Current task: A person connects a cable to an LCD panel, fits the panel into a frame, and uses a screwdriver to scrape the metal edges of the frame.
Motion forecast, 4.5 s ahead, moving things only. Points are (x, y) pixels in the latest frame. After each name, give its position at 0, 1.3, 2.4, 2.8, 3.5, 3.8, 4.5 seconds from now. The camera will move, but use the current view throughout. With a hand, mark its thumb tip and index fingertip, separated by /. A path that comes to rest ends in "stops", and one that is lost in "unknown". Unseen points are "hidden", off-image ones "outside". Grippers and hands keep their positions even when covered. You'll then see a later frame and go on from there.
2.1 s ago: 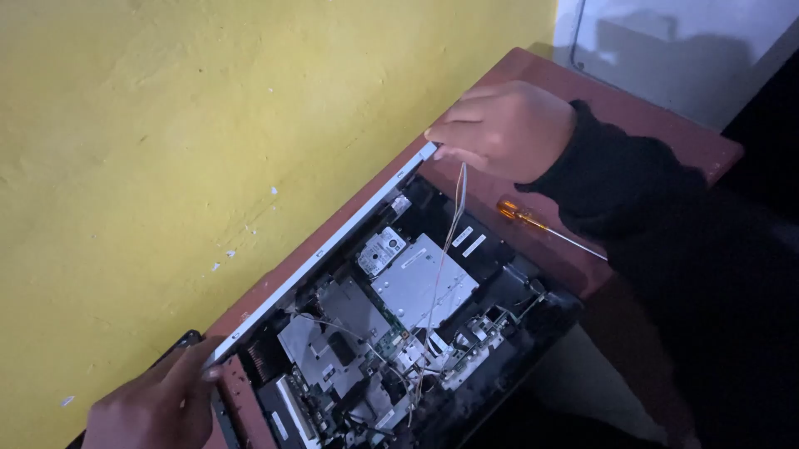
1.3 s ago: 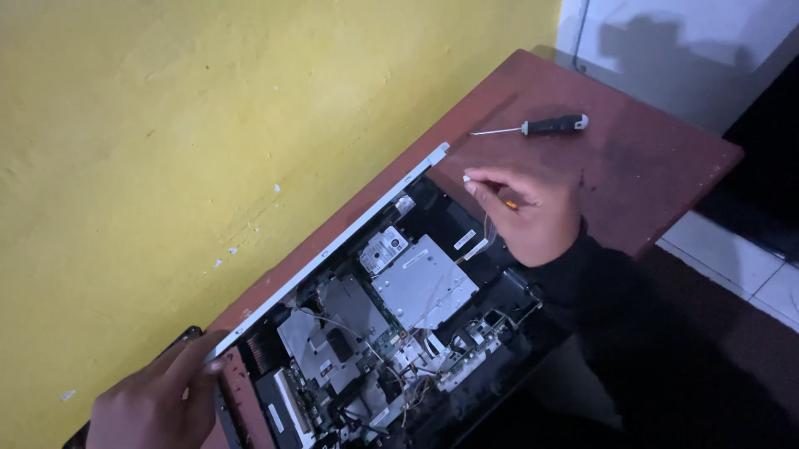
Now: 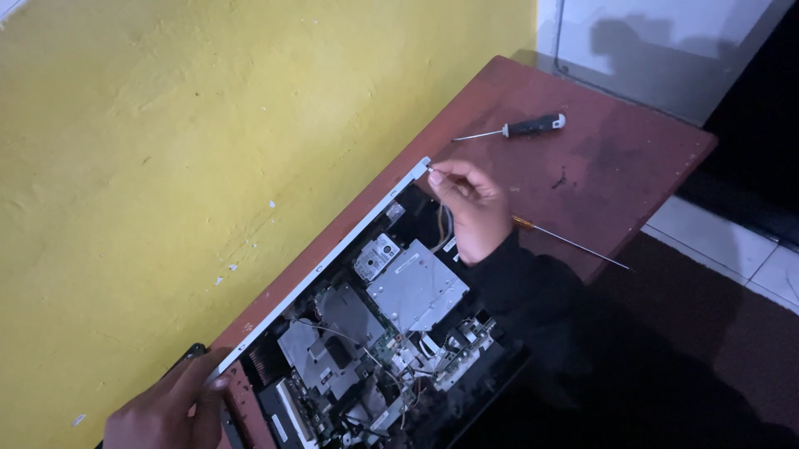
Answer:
thin multi-wire cable with white connector: (437, 247) (427, 241) (427, 239) (430, 240) (434, 245) (457, 260) (458, 256)
right hand: (434, 181)/(436, 172) (424, 171)/(418, 138) (426, 171)/(431, 169) (435, 168)/(432, 168) (439, 176)/(438, 167) (456, 191)/(458, 181) (447, 176)/(440, 175)

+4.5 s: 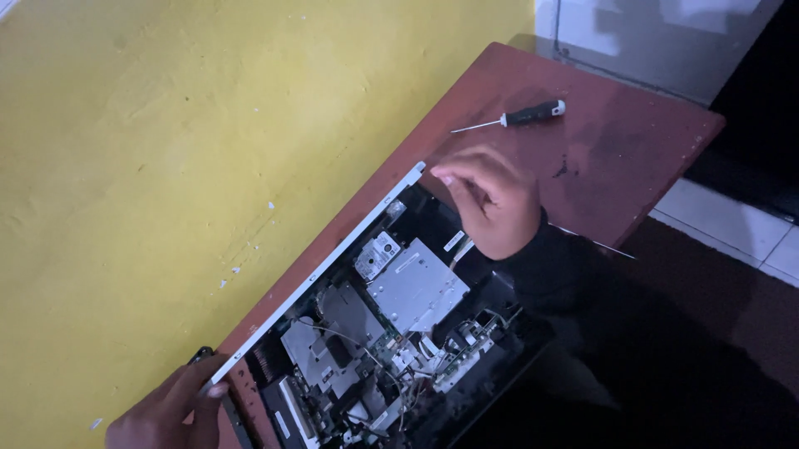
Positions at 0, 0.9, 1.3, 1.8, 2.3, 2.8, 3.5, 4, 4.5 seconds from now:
left hand: (215, 377)/(222, 357) (217, 382)/(227, 361) (216, 383)/(225, 360) (218, 390)/(228, 365) (216, 395)/(236, 366) (219, 390)/(236, 374) (222, 391)/(238, 367) stops
right hand: (446, 171)/(437, 171) (427, 175)/(458, 194) (423, 166)/(432, 157) (415, 172)/(421, 156) (426, 168)/(428, 164) (423, 183)/(448, 175) (438, 185)/(441, 182) (444, 176)/(447, 191) (436, 180)/(443, 189)

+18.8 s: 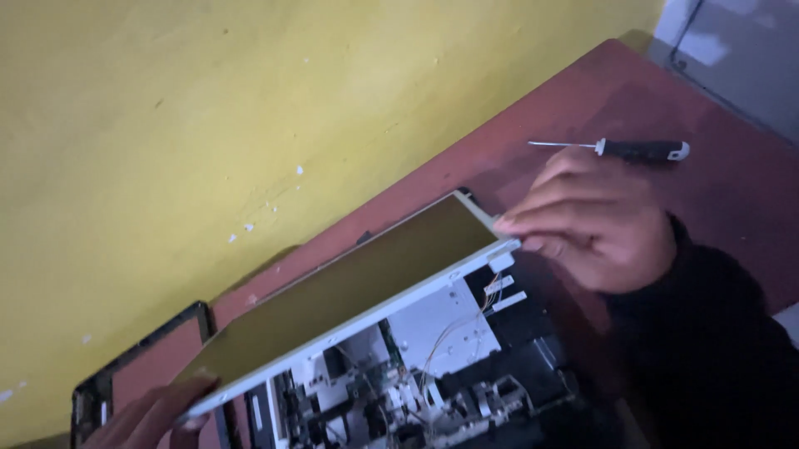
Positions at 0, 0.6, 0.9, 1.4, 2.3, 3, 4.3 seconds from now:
silver-edged LCD panel: (350, 293) (327, 332) (316, 369) (323, 390) (335, 383) (335, 381) (363, 355)
left hand: (191, 409)/(210, 374) (231, 439)/(243, 419) outside/(259, 447) outside outside outside outside/(238, 446)
right hand: (518, 243)/(507, 225) (499, 424)/(479, 405) (427, 391)/(427, 377) (403, 391)/(402, 366) outside outside (529, 293)/(541, 268)

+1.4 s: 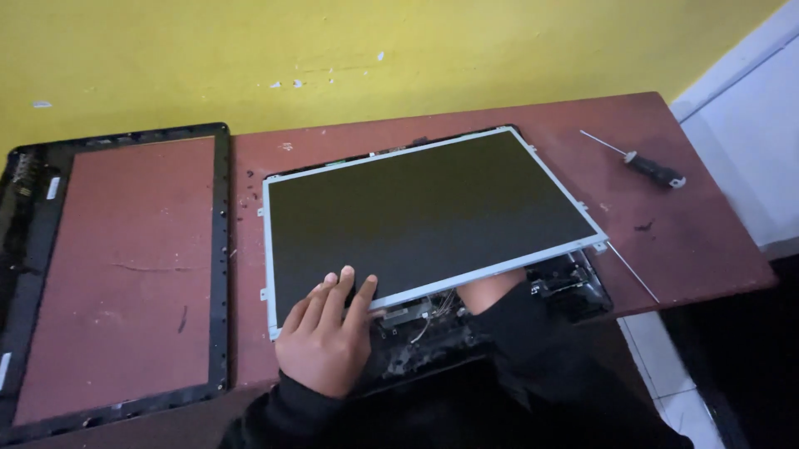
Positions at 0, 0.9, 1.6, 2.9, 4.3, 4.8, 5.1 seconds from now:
left hand: (366, 299)/(373, 282) (382, 309)/(376, 291) (368, 313)/(375, 297) (301, 291)/(269, 260) (287, 281)/(269, 241) (296, 290)/(269, 245) (304, 281)/(280, 245)
right hand: (444, 268)/(446, 250) (493, 346)/(465, 312) (481, 363)/(459, 327) (569, 232)/(578, 221) (575, 234)/(565, 207) stops

